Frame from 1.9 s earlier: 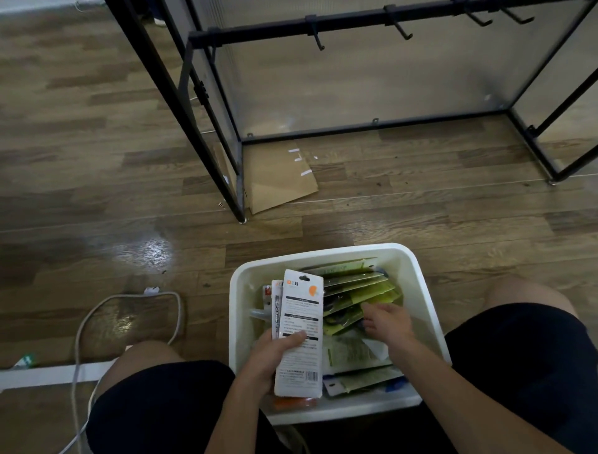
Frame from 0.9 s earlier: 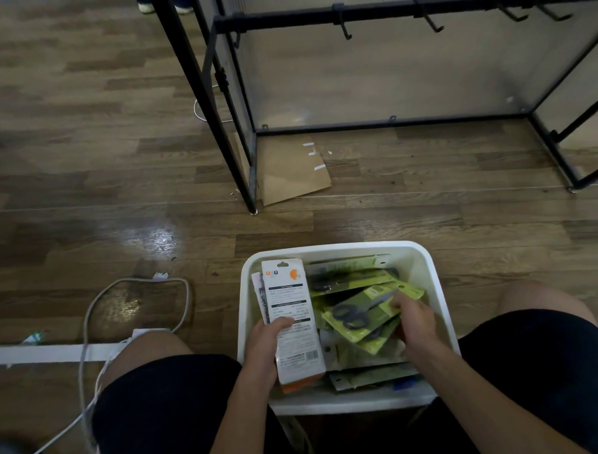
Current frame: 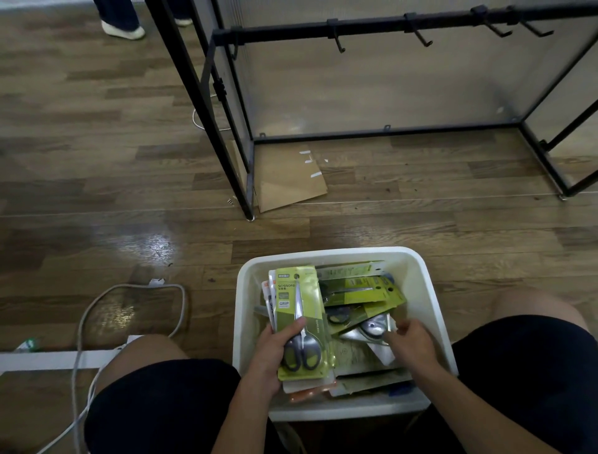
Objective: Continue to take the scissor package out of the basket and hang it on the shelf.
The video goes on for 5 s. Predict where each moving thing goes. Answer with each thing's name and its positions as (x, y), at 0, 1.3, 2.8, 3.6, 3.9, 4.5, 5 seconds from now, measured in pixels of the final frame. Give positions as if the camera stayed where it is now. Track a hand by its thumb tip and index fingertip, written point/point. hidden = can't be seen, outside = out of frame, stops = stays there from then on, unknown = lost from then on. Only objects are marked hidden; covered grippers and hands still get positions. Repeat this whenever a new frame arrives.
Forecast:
green scissors package: hidden (346, 345) (315, 310) hidden hidden hidden hidden
green scissors package: (301, 323) (298, 325) (293, 356) (269, 306) hidden hidden hidden
left hand: (313, 325)/(301, 315) (304, 323)/(292, 310) (310, 304)/(307, 302) outside/(381, 103) unknown
right hand: (382, 333)/(394, 328) (341, 362)/(360, 328) (330, 307)/(323, 322) outside/(496, 126) unknown

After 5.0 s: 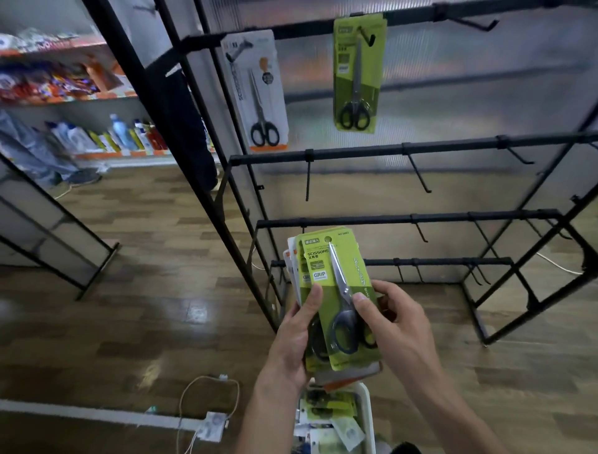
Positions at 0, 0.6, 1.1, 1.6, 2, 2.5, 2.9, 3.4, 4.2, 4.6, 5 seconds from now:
white scissors package: (344, 375) hidden hidden hidden hidden hidden hidden hidden (357, 260) (356, 251) (348, 244)
green scissors package: (340, 298) (317, 259) (355, 173) (387, 94) (376, 87) (366, 72) (363, 64) (363, 64) (363, 64) (363, 64) hidden
green scissors package: (313, 332) (279, 250) (302, 206) (315, 179) (317, 184) (321, 172) (326, 185) (342, 190) (382, 109) (376, 97) (361, 76)
green scissors package: hidden hidden hidden hidden hidden hidden hidden (297, 172) (324, 199) (324, 194) (320, 186)
left hand: (330, 286)/(333, 286) (296, 260)/(299, 251) (312, 204)/(308, 202) (320, 179)/(309, 175) (319, 180)/(305, 179) (320, 174)/(311, 169) (325, 181)/(312, 184) (330, 184)/(321, 196) (327, 188)/(322, 197) (323, 185)/(320, 188) (316, 178)/(316, 185)
right hand: (358, 295)/(357, 286) (342, 271)/(340, 266) (375, 195)/(372, 190) (399, 118)/(397, 109) (384, 111)/(384, 109) (365, 88)/(370, 97) (357, 145)/(360, 151) (348, 189)/(355, 193) (399, 118)/(402, 115) (387, 103)/(389, 105) (369, 83)/(371, 90)

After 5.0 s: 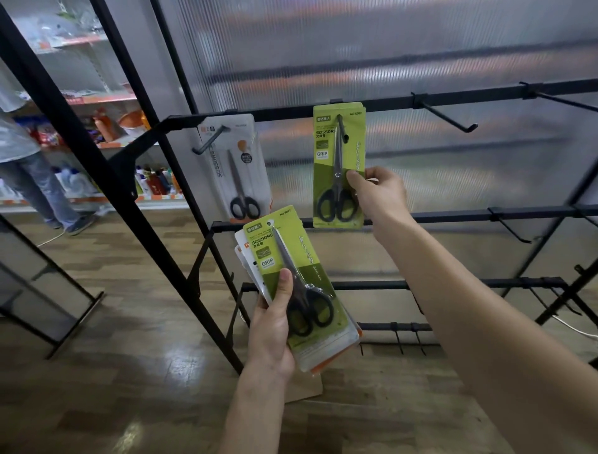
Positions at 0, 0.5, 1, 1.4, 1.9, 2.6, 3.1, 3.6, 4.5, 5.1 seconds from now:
white scissors package: (327, 352) (329, 347) (344, 371) (296, 292) (308, 327) (282, 309) (299, 281) (311, 268) (282, 325) (241, 387)
white scissors package: hidden hidden hidden (272, 265) (266, 273) (252, 269) (259, 255) (261, 248) (260, 310) (259, 354)
green scissors package: (296, 278) (303, 276) (329, 287) (344, 290) (358, 225) (349, 205) (344, 177) (342, 160) (338, 157) (338, 157)
left hand: (291, 274)/(294, 273) (298, 274)/(303, 272) (324, 275)/(318, 286) (310, 285)/(316, 284) (309, 291)/(311, 296) (291, 285)/(295, 288) (298, 270)/(305, 272) (301, 265)/(307, 262) (258, 298)/(303, 298) (274, 344)/(272, 326)
right hand: (349, 168)/(352, 175) (360, 190)/(369, 202) (340, 291)/(348, 284) (357, 290)/(361, 286) (381, 235)/(384, 229) (371, 214)/(374, 210) (357, 184)/(362, 185) (356, 164)/(368, 175) (281, 345)/(311, 295) (291, 320)/(286, 323)

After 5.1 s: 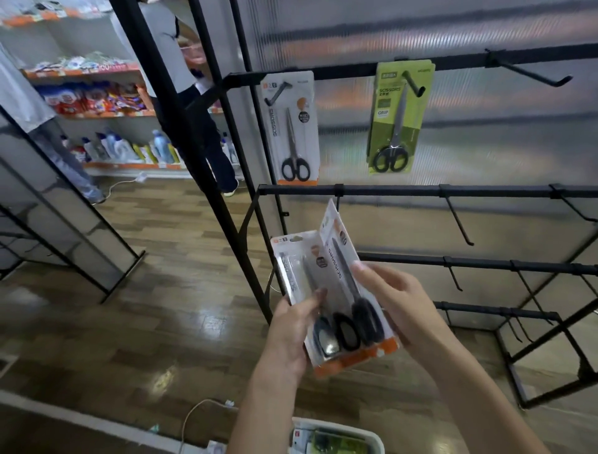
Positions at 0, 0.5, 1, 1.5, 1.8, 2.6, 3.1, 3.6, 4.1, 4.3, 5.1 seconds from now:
white scissors package: (355, 281) (339, 281) (229, 220) (260, 163) (270, 143) (254, 104) (254, 104) (254, 104) hidden hidden hidden
white scissors package: (311, 300) (302, 295) (238, 275) (246, 261) (246, 253) (273, 247) (283, 204) (280, 165) (287, 136) (289, 133) (283, 153)
left hand: (328, 290)/(321, 278) (311, 289)/(309, 273) (254, 272)/(258, 263) (258, 257)/(261, 254) (261, 255)/(262, 248) (277, 248)/(280, 234) (286, 256)/(286, 248) (275, 259)/(277, 253) (274, 254)/(274, 247) (270, 255)/(271, 248) (284, 314)/(284, 287)
right hand: (352, 265)/(342, 272) (350, 265)/(346, 262) (302, 214)/(295, 213) (297, 164)/(294, 167) (293, 148)/(294, 153) (279, 218)/(280, 221) (301, 186)/(301, 192) (296, 142)/(299, 153) (295, 119)/(306, 128) (299, 120)/(310, 131) (286, 293)/(308, 267)

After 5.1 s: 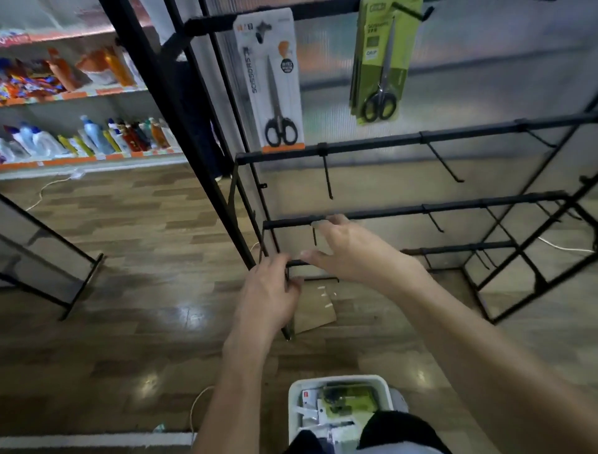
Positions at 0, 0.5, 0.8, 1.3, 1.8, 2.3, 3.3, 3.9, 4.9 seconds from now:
green scissors package: (349, 401) (349, 401) (349, 401) (349, 401) (349, 401) (349, 401) (331, 413) (323, 429) hidden
green scissors package: hidden (366, 426) (366, 426) (366, 426) (366, 426) (366, 426) (365, 424) (366, 421) (332, 438)
left hand: (299, 278)/(292, 252) (324, 355)/(313, 327) (337, 403)/(323, 371) (337, 438)/(328, 403) (333, 426)/(329, 405) (345, 422)/(340, 404) (326, 415)/(324, 408) (309, 416)/(310, 413) (324, 420)/(329, 422)
right hand: (301, 254)/(315, 226) (350, 368)/(355, 313) (384, 412)/(384, 355) (375, 438)/(379, 398) (357, 429)/(359, 407) (366, 438)/(368, 419) (359, 436)/(371, 421) (369, 433)/(371, 434) outside

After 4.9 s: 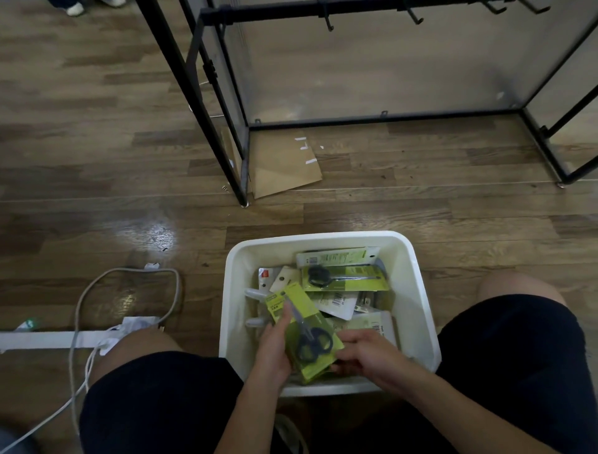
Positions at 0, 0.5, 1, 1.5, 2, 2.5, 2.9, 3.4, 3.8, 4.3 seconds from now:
green scissors package: (305, 330) (283, 331) (284, 329) (291, 326) hidden hidden hidden hidden hidden hidden
green scissors package: (344, 278) (344, 278) (319, 278) (328, 281) (290, 324) (284, 330) (287, 328) hidden hidden hidden
green scissors package: hidden hidden (319, 319) (319, 319) (319, 319) (316, 304) (338, 285) (284, 324) stops
pink scissors package with blue top: hidden hidden hidden hidden hidden hidden (318, 298) (318, 298) (318, 298) (330, 272)
left hand: (292, 302)/(300, 308) (283, 320)/(277, 311) (284, 319)/(276, 310) (289, 318)/(282, 310) (287, 293)/(292, 301) (289, 315)/(281, 311) (292, 318)/(286, 313) (304, 308)/(299, 307) (297, 313)/(290, 311) (292, 306)/(288, 312)
right hand: (334, 359)/(321, 356) (335, 322)/(334, 298) (351, 296)/(345, 291) (367, 287)/(363, 288) (331, 334)/(326, 342) (331, 339)/(341, 301) (362, 294)/(359, 297) (312, 314)/(307, 321) (339, 320)/(354, 290) (342, 301)/(349, 314)

